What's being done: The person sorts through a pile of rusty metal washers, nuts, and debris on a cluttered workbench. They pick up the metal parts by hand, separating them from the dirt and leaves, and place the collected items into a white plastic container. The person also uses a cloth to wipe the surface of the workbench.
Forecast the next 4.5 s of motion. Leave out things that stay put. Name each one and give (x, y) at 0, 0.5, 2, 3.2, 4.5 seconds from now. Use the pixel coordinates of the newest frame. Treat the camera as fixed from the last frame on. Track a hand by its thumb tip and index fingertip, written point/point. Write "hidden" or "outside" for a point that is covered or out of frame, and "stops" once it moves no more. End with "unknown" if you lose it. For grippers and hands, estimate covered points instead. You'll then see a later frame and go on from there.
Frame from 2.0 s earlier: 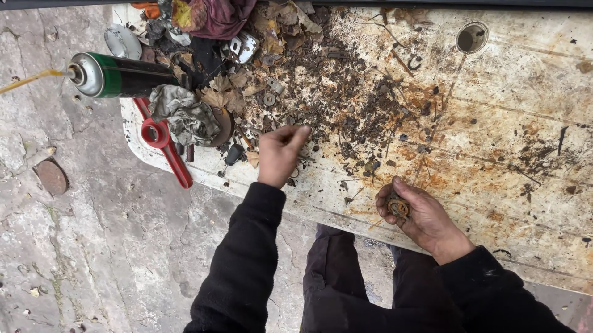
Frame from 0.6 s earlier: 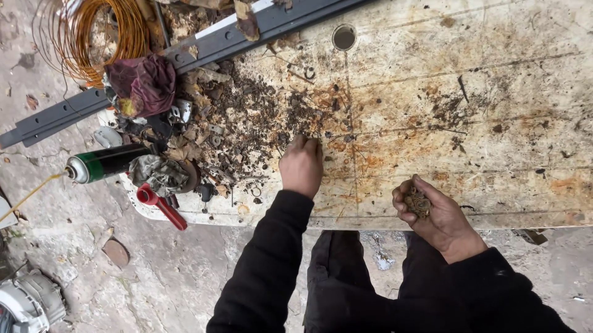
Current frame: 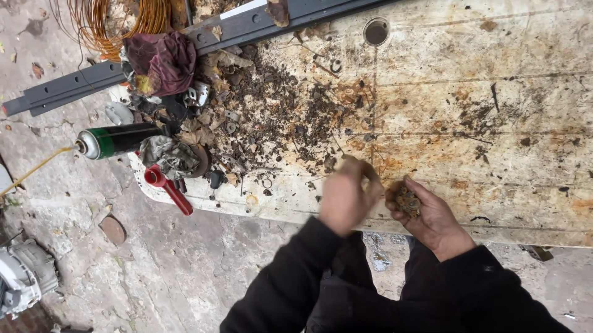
handful of rusty washers and nuts: (407, 201) (389, 202) (435, 219) outside hidden
left hand: (376, 178)/(367, 178) (306, 141)/(300, 141) (337, 108)/(330, 102) outside (540, 275)/(562, 232)
right hand: (409, 178)/(396, 189) (388, 179)/(377, 194) (438, 191)/(424, 204) outside outside

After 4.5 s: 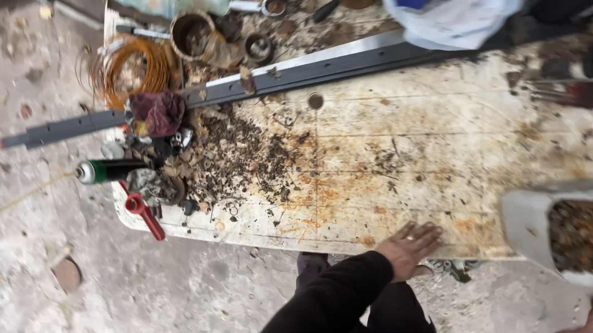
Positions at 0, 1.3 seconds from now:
crumpled grey cloth: (146, 184) (141, 173)
left hand: (429, 271)/(439, 237) (143, 174)/(124, 162)
right hand: (571, 279)/(580, 268) (344, 240)/(350, 220)

